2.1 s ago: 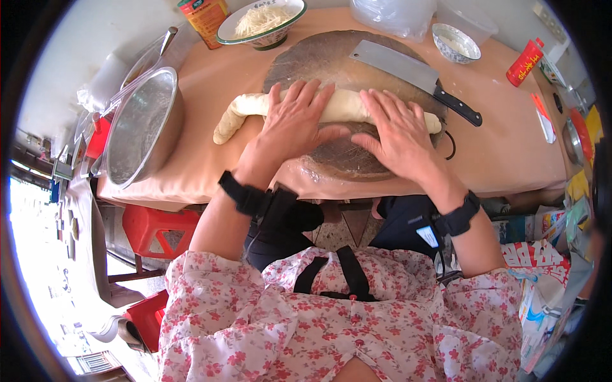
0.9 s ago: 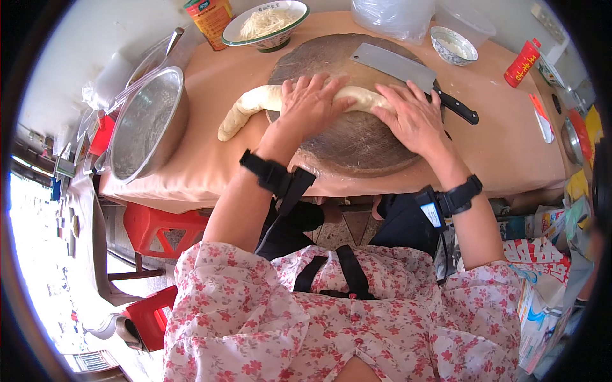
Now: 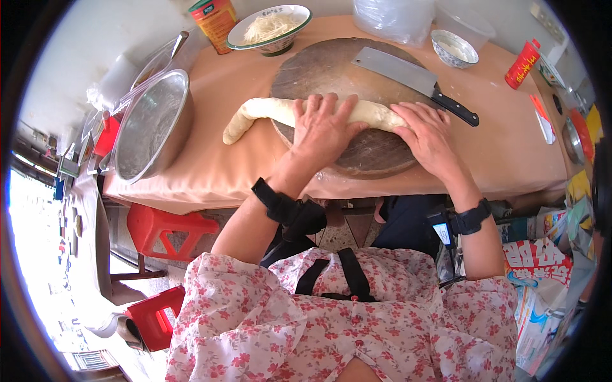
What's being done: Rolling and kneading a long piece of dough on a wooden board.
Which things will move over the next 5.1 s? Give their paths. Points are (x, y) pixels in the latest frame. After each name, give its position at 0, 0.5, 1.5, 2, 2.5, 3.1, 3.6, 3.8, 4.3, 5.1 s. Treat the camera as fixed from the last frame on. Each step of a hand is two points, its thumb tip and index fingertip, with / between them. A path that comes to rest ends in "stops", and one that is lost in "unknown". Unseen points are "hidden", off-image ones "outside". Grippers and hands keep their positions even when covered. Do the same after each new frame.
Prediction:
long roll of pale dough: (327, 113) (327, 111) (334, 129) (337, 108) (336, 125) (339, 115) (340, 119) (340, 113) (341, 122) (347, 128)
left hand: (362, 126)/(352, 96) (340, 133)/(334, 94) (343, 143)/(336, 109) (344, 111)/(334, 89) (331, 141)/(334, 108) (335, 124)/(340, 100) (341, 126)/(338, 100) (340, 108)/(335, 94) (314, 140)/(312, 109) (339, 128)/(327, 122)
right hand: (396, 129)/(397, 106) (348, 131)/(353, 94) (368, 143)/(366, 117) (376, 115)/(380, 93) (369, 142)/(371, 108) (349, 132)/(354, 102) (348, 129)/(353, 103) (352, 115)/(358, 96) (366, 137)/(375, 105) (386, 144)/(396, 118)

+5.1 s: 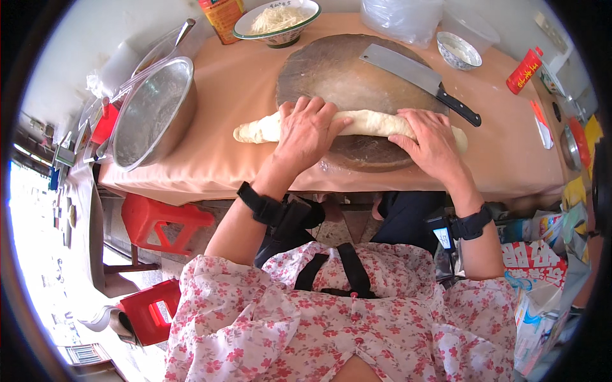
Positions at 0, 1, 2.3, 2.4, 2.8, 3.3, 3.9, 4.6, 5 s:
long roll of pale dough: (352, 122) (352, 126) (354, 114) (355, 114) (364, 113) (365, 117) (369, 122) (383, 111) (386, 105)
left hand: (345, 122)/(332, 115) (322, 145)/(311, 106) (344, 118)/(330, 103) (342, 123)/(330, 103) (313, 121)/(305, 100) (333, 109)/(324, 96) (329, 138)/(326, 105) (361, 118)/(352, 99) (347, 120)/(339, 89)
right hand: (390, 140)/(400, 115) (361, 152)/(369, 113) (383, 127)/(390, 100) (351, 131)/(354, 96) (351, 128)/(363, 106) (374, 128)/(387, 104) (377, 145)/(382, 108) (403, 131)/(414, 108) (409, 125)/(421, 101)

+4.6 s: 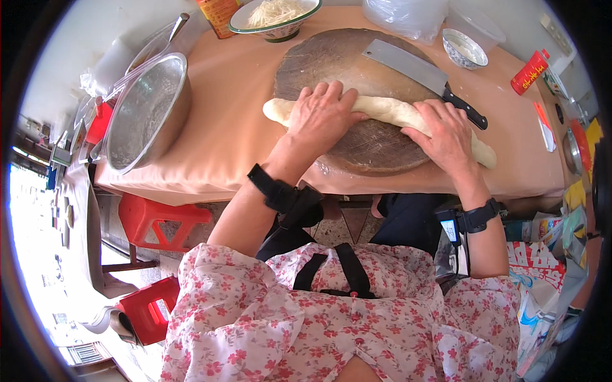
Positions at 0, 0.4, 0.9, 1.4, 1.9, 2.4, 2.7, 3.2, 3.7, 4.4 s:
left hand: (361, 116)/(351, 95) (346, 118)/(339, 85) (333, 92)/(310, 69) (333, 129)/(326, 91) (332, 68)/(319, 52) (332, 138)/(323, 96) (340, 105)/(320, 68) (334, 74)/(331, 61) (338, 146)/(333, 99) (357, 81)/(347, 61)
right hand: (405, 130)/(417, 106) (411, 124)/(423, 99) (385, 119)/(392, 83) (384, 126)/(389, 88) (378, 123)/(385, 85) (377, 127)/(383, 89) (376, 127)/(383, 88) (371, 123)/(380, 85) (374, 125)/(381, 89) (372, 121)/(381, 87)

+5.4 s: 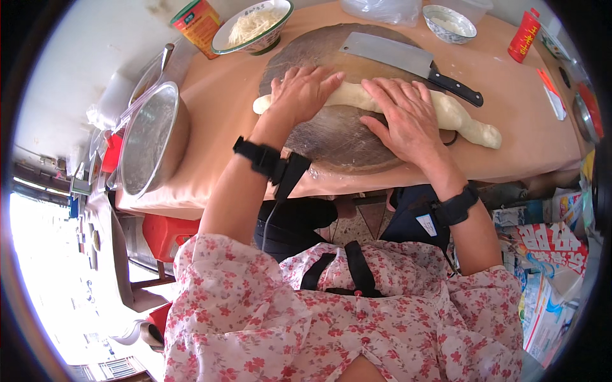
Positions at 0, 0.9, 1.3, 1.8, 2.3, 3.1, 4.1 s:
long roll of pale dough: (380, 99) (379, 102) (381, 100) (378, 103) (382, 97) (352, 92) (344, 99)
left hand: (341, 80)/(327, 67) (288, 81)/(284, 76) (349, 118)/(337, 81) (355, 138)/(337, 88) (346, 115)/(337, 90) (305, 118)/(293, 81) (340, 119)/(326, 84)
right hand: (365, 118)/(367, 80) (365, 120)/(365, 84) (366, 117)/(372, 79) (409, 123)/(407, 88) (402, 115)/(403, 81) (329, 107)/(335, 75) (359, 119)/(352, 81)

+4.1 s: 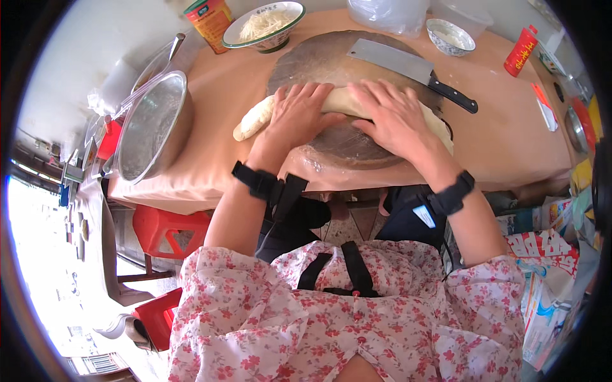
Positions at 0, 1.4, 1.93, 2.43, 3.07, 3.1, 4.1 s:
long roll of pale dough: (348, 100) (340, 101) (338, 117) (332, 99) (328, 108) (327, 106) (324, 99)
left hand: (342, 120)/(331, 86) (356, 126)/(346, 80) (335, 136)/(339, 102) (321, 118)/(319, 86) (340, 126)/(324, 92) (338, 119)/(322, 93) (342, 97)/(327, 81)
right hand: (361, 121)/(357, 84) (373, 116)/(367, 82) (367, 139)/(364, 100) (387, 104)/(386, 77) (383, 118)/(390, 89) (382, 113)/(390, 85) (379, 97)/(384, 74)

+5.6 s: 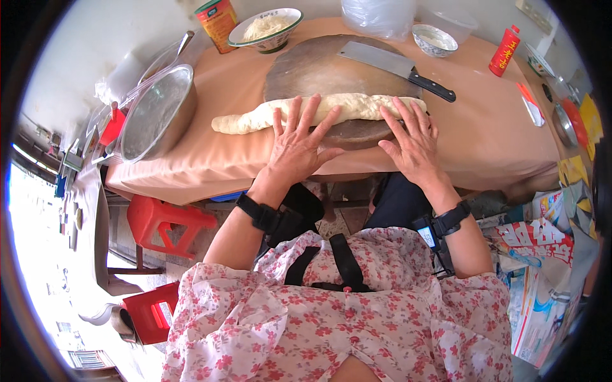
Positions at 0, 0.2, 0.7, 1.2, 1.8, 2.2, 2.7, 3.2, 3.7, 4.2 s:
long roll of pale dough: (319, 108) (322, 108) (319, 100) (315, 95) (319, 95) (320, 118) (313, 101) (311, 120) (312, 110) (315, 115)
left hand: (340, 152)/(339, 110) (341, 150)/(339, 109) (348, 116)/(333, 89) (344, 84)/(334, 65) (342, 93)/(334, 75) (343, 166)/(343, 117) (349, 116)/(336, 80) (351, 147)/(349, 100) (361, 119)/(351, 91) (359, 134)/(352, 94)
right hand: (379, 144)/(384, 108) (380, 145)/(385, 111) (379, 115)/(383, 85) (377, 90)/(383, 72) (343, 110)/(350, 78) (357, 167)/(358, 120) (353, 113)/(354, 83) (393, 112)/(395, 86) (389, 96)/(389, 84) (384, 113)/(387, 90)

